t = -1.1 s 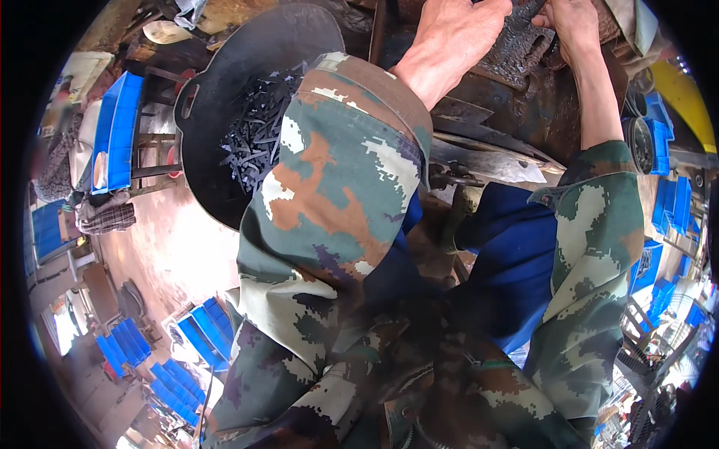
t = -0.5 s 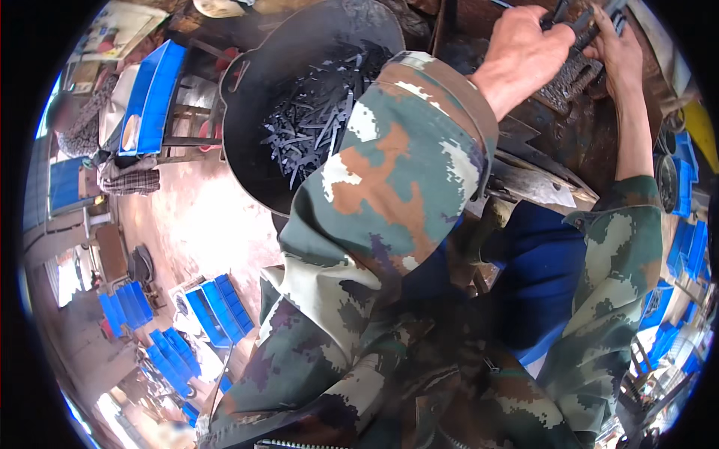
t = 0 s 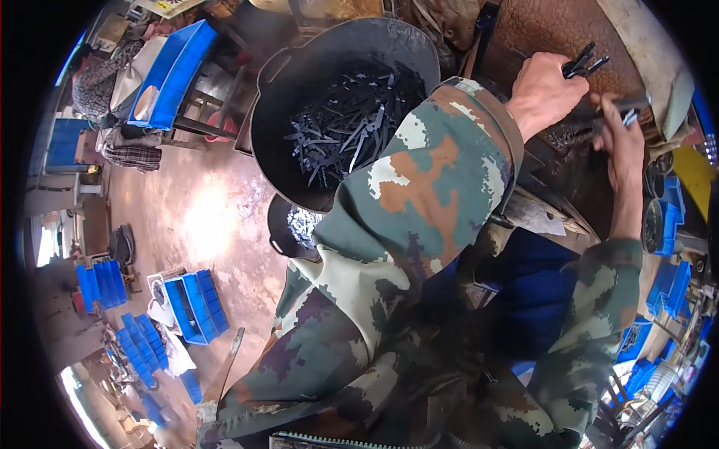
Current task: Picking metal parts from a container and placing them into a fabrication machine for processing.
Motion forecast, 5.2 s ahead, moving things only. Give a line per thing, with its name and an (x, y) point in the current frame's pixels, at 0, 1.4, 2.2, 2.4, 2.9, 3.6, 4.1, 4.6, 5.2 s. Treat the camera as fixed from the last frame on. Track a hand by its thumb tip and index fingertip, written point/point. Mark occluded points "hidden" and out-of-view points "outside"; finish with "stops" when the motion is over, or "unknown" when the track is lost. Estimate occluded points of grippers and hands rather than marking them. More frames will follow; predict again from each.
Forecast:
metal lever with hinged clamp plate: (620, 104) (560, 229) (560, 229) (560, 229) (560, 229) (551, 233) (657, 157) (613, 76) (610, 76)
bunch of dark metal blanks: (582, 63) (580, 100) (545, 114) (539, 109) (531, 106) (523, 70) (573, 83) (575, 76) (397, 23)
bunch of shiny-tipped metal blades: (629, 118) (613, 159) (619, 195) (614, 194) (611, 195) (622, 176) (629, 161) (634, 86) (628, 81)
single ground metal blade: hidden (597, 125) (602, 182) (597, 177) (611, 190) hidden hidden hidden hidden
single dark metal blank: hidden hidden (552, 124) (548, 119) (543, 121) (538, 111) hidden hidden hidden
left hand: (576, 82)/(570, 84) (581, 121)/(573, 125) (537, 121)/(532, 122) (529, 115)/(529, 109) (528, 114)/(531, 110) (518, 83)/(506, 80) (575, 82)/(565, 81) (575, 88)/(557, 88) (415, 41)/(401, 40)
right hand: (605, 99)/(598, 99) (610, 133)/(602, 130) (630, 168)/(615, 162) (628, 166)/(614, 159) (624, 166)/(612, 165) (543, 231)/(541, 205) (606, 139)/(609, 129) (609, 68)/(603, 70) (611, 68)/(605, 66)

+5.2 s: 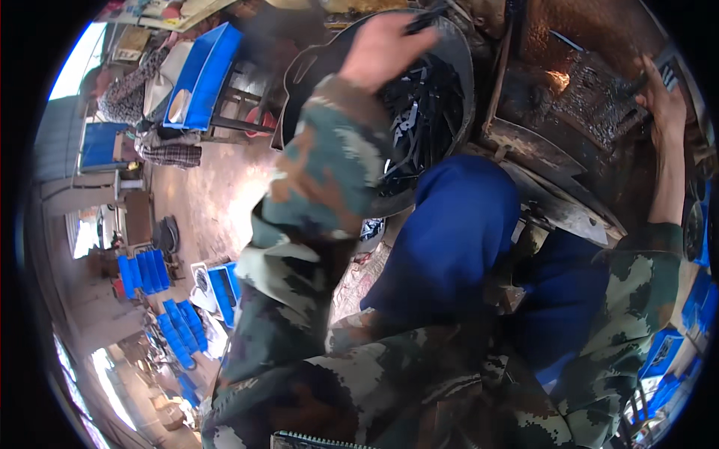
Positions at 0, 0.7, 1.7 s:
metal lever with hinged clamp plate: (649, 72) (652, 70) (664, 65)
left hand: (444, 39)/(430, 38) (357, 97)/(349, 79) (349, 107)/(344, 102)

